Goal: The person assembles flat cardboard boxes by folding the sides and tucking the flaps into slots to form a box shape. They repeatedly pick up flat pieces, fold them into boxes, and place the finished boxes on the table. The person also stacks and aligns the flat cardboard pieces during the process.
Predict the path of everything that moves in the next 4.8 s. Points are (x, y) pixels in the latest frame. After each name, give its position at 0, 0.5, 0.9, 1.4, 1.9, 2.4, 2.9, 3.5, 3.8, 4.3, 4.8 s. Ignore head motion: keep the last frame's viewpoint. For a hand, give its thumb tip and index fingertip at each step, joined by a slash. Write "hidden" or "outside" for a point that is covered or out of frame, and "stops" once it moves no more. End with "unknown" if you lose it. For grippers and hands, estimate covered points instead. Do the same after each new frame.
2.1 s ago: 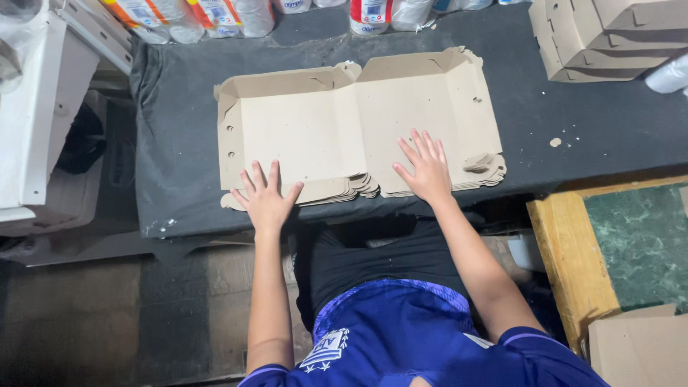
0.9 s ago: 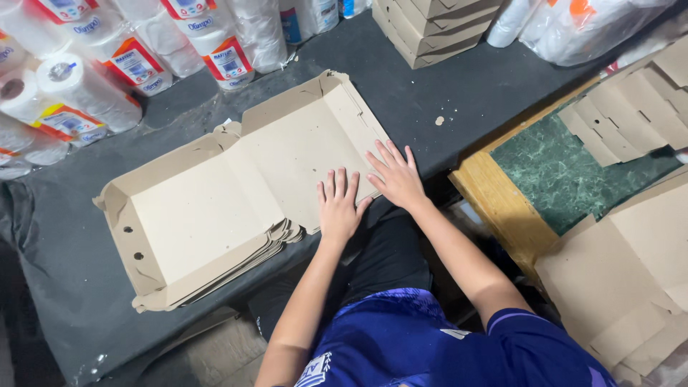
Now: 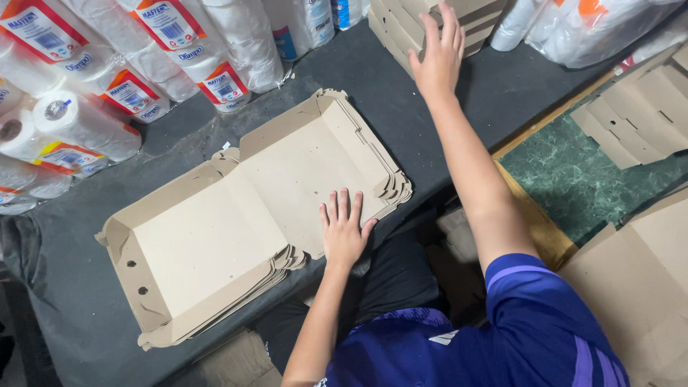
brown cardboard clamshell box: hidden hidden (466, 4) (437, 58) (304, 188) (209, 254) (199, 261) (222, 257) (214, 260) (216, 254) (224, 252)
right hand: (411, 48)/(420, 18) (429, 31)/outside (426, 17)/outside (426, 40)/outside (376, 180)/(392, 119) (296, 227)/(291, 182) (265, 245)/(259, 209) (304, 188)/(308, 156) (337, 162)/(347, 140) (348, 192)/(351, 171) (358, 197)/(352, 181)

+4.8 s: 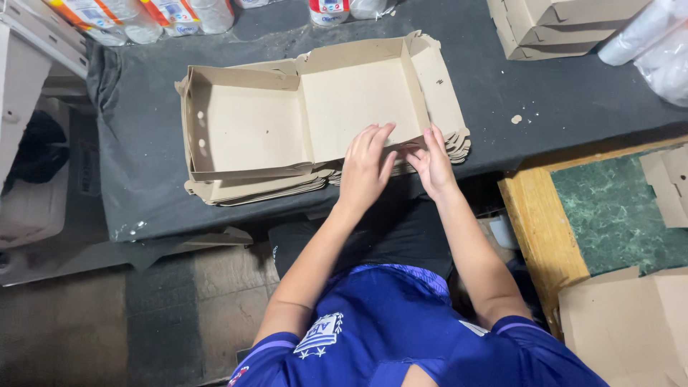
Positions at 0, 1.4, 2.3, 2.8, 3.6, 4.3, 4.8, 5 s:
left hand: (394, 154)/(392, 123) (385, 59)/(394, 44) (393, 65)/(394, 64) (384, 70)/(390, 50) (295, 149)/(291, 152) (287, 157)/(288, 151) (294, 156)/(289, 157) (292, 157)/(291, 157)
right hand: (427, 128)/(424, 115) (441, 151)/(429, 135) (440, 150)/(433, 140) (449, 135)/(446, 124) (351, 144)/(350, 128) (303, 170)/(293, 148) (307, 172)/(297, 158) (303, 165)/(298, 156)

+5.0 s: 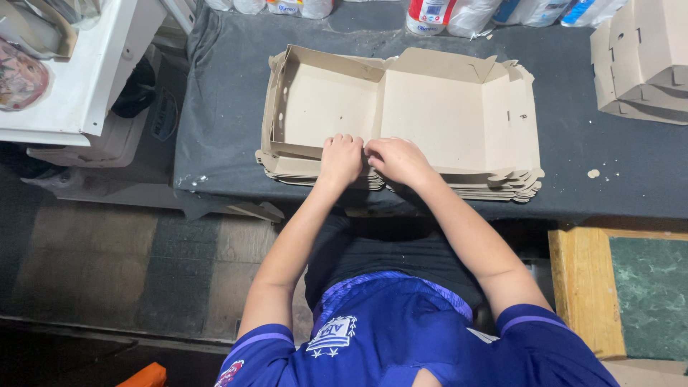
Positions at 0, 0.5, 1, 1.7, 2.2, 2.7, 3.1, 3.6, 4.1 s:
left hand: (359, 151)/(357, 151) (369, 154)/(360, 158) (372, 162)/(362, 163) (378, 170)/(368, 169) (374, 166)/(360, 167) (292, 143)/(286, 139) (267, 141)/(273, 143) (288, 141)/(285, 139) (286, 141)/(288, 134)
right hand: (371, 162)/(368, 152) (379, 70)/(378, 59) (371, 69)/(371, 65) (370, 68)/(371, 66) (361, 73)/(369, 60) (306, 129)/(308, 111) (315, 160)/(301, 123) stops

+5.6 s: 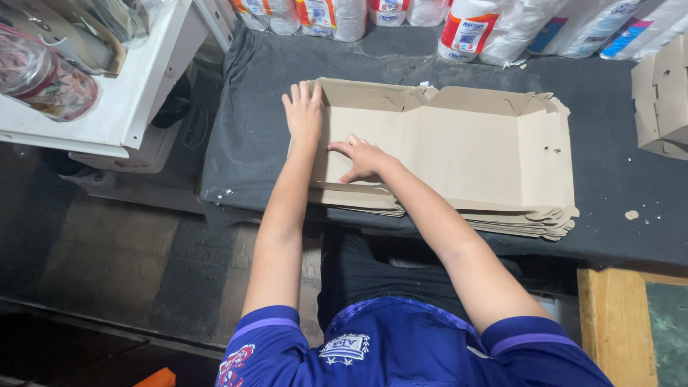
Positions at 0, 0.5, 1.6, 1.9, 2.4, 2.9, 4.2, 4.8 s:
left hand: (314, 103)/(316, 86) (321, 118)/(318, 96) (292, 170)/(295, 156) (336, 195)/(319, 174) (334, 194)/(320, 173) (420, 198)/(415, 181) (487, 239)/(496, 213) (489, 231)/(499, 213)
right hand: (340, 184)/(327, 148) (341, 186)/(329, 149) (338, 188)/(328, 151) (337, 188)/(327, 151) (344, 185)/(337, 160) (440, 158)/(440, 136) (584, 162)/(599, 146) outside

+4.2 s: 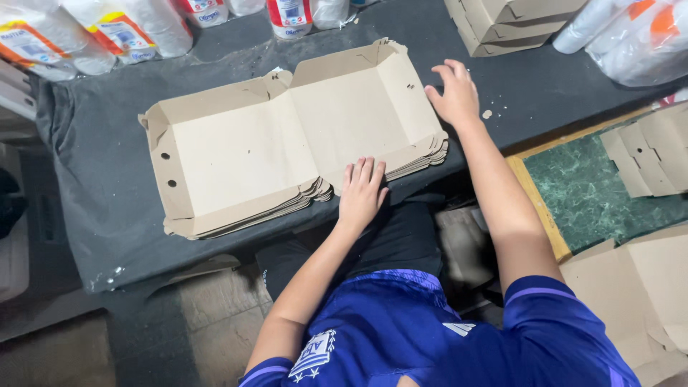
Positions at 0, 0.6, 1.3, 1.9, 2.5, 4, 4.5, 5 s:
brown cardboard clamshell box: (525, 10) (525, 10) outside outside (336, 69) (307, 128) (312, 111) (292, 117)
left hand: (386, 189)/(381, 163) (385, 181)/(385, 161) (387, 180)/(387, 159) (384, 181)/(383, 162) (377, 183)/(377, 165) (321, 158)/(290, 129) (280, 188)/(252, 139) (164, 235)/(164, 167)
right hand: (428, 88)/(434, 69) (494, 32)/outside (492, 30)/outside outside (388, 74)/(400, 34) (361, 132)/(355, 99) (409, 75)/(409, 56) (440, 81)/(435, 82)

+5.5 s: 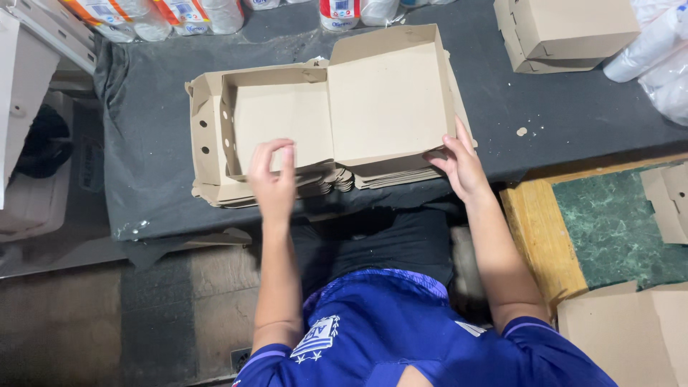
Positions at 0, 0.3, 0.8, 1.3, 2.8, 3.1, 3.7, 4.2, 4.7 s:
left hand: (288, 146)/(293, 142) (412, 174)/(417, 156) (413, 167)/(421, 155) (419, 150)/(417, 138) (416, 64)/(424, 63) (400, 70)/(417, 44) (331, 142)/(322, 141) (305, 168)/(305, 162) (313, 165)/(304, 155)
right hand: (445, 136)/(448, 112) (441, 149)/(441, 129) (429, 158)/(442, 135) (448, 159)/(446, 139) (463, 166)/(452, 149) (466, 146)/(458, 132) (427, 138)/(431, 117) (327, 173)/(320, 161) (321, 184)/(316, 172)

